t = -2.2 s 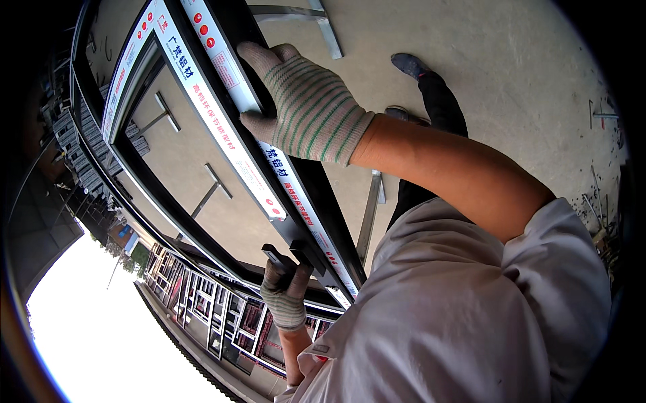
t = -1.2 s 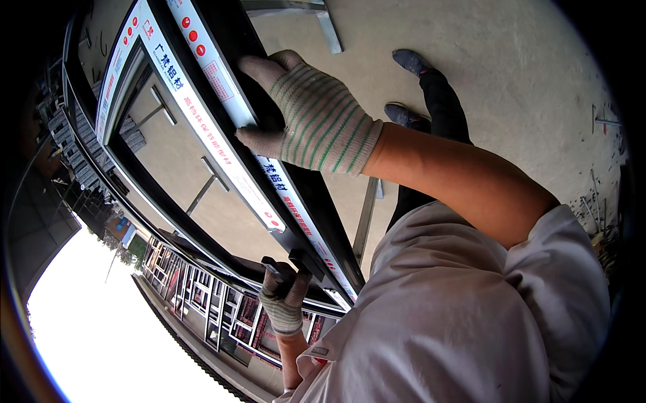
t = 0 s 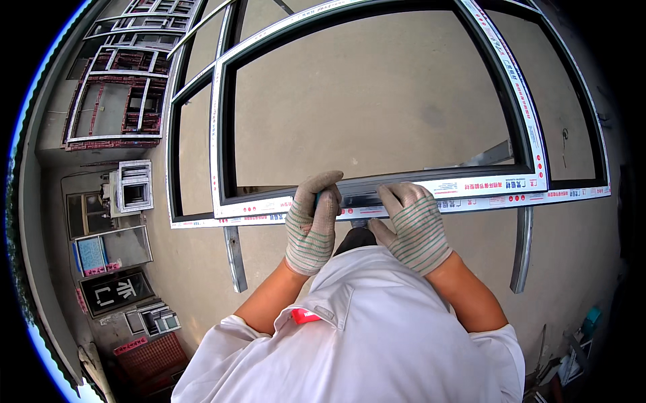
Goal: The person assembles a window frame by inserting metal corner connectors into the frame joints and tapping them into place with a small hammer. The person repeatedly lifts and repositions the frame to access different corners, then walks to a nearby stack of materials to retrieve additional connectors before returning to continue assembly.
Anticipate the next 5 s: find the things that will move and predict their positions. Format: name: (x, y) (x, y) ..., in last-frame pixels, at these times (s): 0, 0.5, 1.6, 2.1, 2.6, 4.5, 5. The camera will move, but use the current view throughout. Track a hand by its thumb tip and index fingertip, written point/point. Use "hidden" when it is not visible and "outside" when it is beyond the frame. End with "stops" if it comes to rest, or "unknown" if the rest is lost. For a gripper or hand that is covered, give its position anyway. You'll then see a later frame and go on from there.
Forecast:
black aluminium window sash with handle: (373, 111) (319, 127) (267, 77) (279, 41) (229, 26) outside outside
left hand: (328, 192)/(338, 173) (244, 221)/(232, 209) (163, 174)/(147, 169) (149, 160)/(128, 154) (140, 151)/(123, 144) (222, 206)/(218, 198) (222, 209)/(213, 193)
right hand: (381, 222)/(384, 187) (403, 198)/(405, 184) outside unknown

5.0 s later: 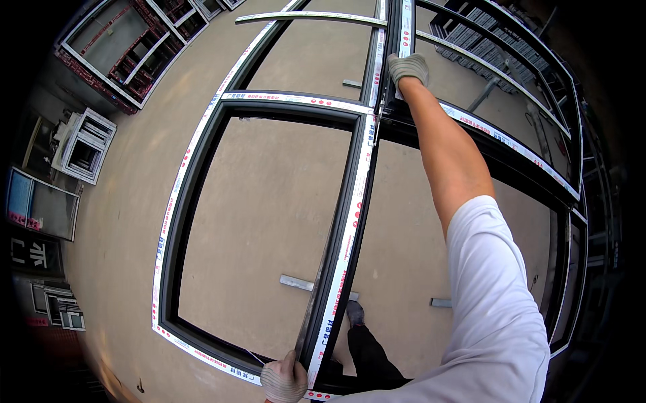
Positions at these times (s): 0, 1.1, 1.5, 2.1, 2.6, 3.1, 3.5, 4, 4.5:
black aluminium window sash with handle: (490, 91) (493, 112) (547, 190) stops
teal T-handle hex key: (259, 361) (260, 361) (304, 388) outside (450, 393) (431, 394) (414, 398) (398, 396) (387, 401)
left hand: (293, 364)/(292, 350) (289, 361)/(285, 349) (283, 365)/(279, 351) outside outside (389, 400)/(381, 385) (384, 399)/(381, 384) (382, 399)/(381, 383) (379, 400)/(382, 383)
right hand: (391, 57)/(411, 62) (389, 80)/(406, 72) (364, 351)/(365, 330) outside (446, 399)/(448, 390) (426, 402)/(429, 390) outside/(412, 393) outside/(395, 391) (392, 396)/(386, 395)

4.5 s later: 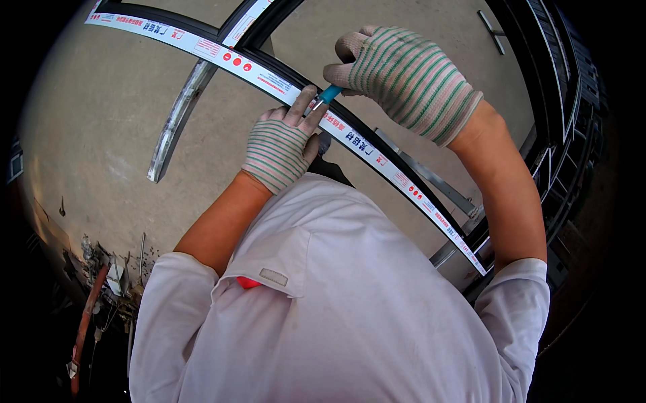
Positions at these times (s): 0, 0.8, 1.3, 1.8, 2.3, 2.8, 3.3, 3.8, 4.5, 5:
teal T-handle hex key: (335, 91) (353, 79) (352, 79) (354, 84) (359, 86) (357, 84) (362, 92) (362, 81) (365, 89) (349, 86)
right hand: (347, 83)/(340, 73) (339, 88)/(336, 46) (332, 69)/(370, 76) (353, 81)/(351, 64) (348, 50)/(372, 90) (366, 87)/(364, 56) (370, 76)/(336, 57) (335, 70)/(378, 89) (339, 60)/(378, 94) (379, 97)/(340, 76)

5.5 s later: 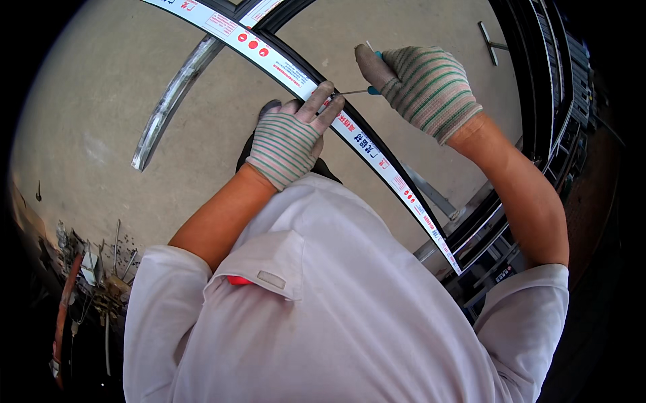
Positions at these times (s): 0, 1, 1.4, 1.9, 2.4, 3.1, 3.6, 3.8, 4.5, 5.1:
teal T-handle hex key: (378, 81) (374, 86) (372, 82) (368, 81) (479, 91) (428, 272) (434, 269) (439, 268) (459, 259) (460, 244)
left hand: (314, 128)/(337, 99) (316, 129)/(337, 100) (315, 130)/(337, 98) (312, 130)/(335, 97) (307, 123)/(335, 90) (388, 209)/(412, 199) (405, 239)/(427, 238) (412, 243)/(433, 243) (424, 242)/(440, 230) (420, 239)/(439, 229)
right hand: (353, 68)/(387, 76) (367, 93)/(391, 88) (353, 81)/(376, 98) (360, 91)/(376, 88) (495, 101)/(476, 99) (431, 273)/(421, 268) (435, 270)/(429, 267) (439, 269)/(435, 267) (456, 261)/(458, 257) (457, 249)/(460, 242)

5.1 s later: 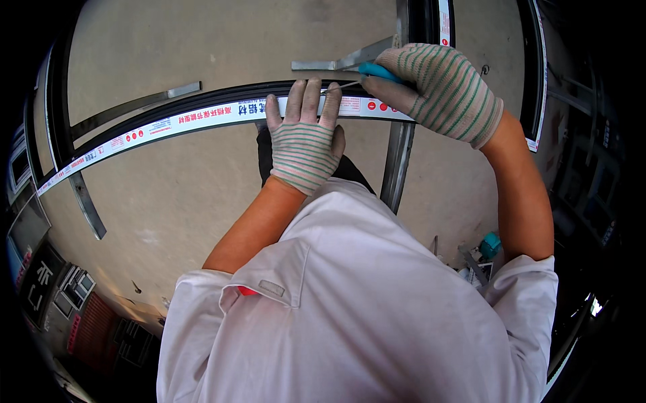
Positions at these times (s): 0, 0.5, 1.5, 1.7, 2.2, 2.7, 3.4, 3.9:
teal T-handle hex key: (376, 74) (348, 62) (316, 62) (322, 57) (337, 42) (328, 61) (349, 52) (350, 45)
right hand: (380, 87)/(378, 70) (359, 75)/(356, 54) (355, 43)/(357, 46) (345, 47)/(361, 51) (353, 58)/(369, 48) (310, 34)/(344, 62) (332, 16)/(333, 13) (317, 24)/(340, 30)

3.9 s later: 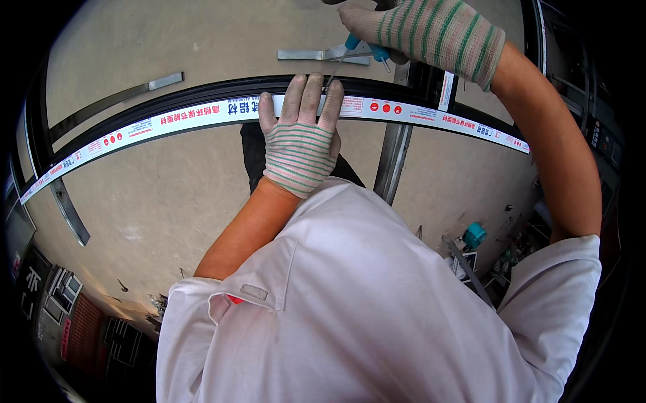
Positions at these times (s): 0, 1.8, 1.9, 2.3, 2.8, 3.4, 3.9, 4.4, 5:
teal T-handle hex key: (365, 42) (345, 43) (344, 43) (348, 63) (352, 84) (361, 51) (360, 63) (373, 63) (357, 63)
right hand: (333, 15)/(353, 24) (341, 44)/(320, 12) (343, 50)/(321, 12) (342, 56)/(388, 61) (348, 73)/(329, 47) (358, 34)/(351, 15) (384, 62)/(340, 22) (368, 64)/(351, 31) (377, 71)/(375, 37)

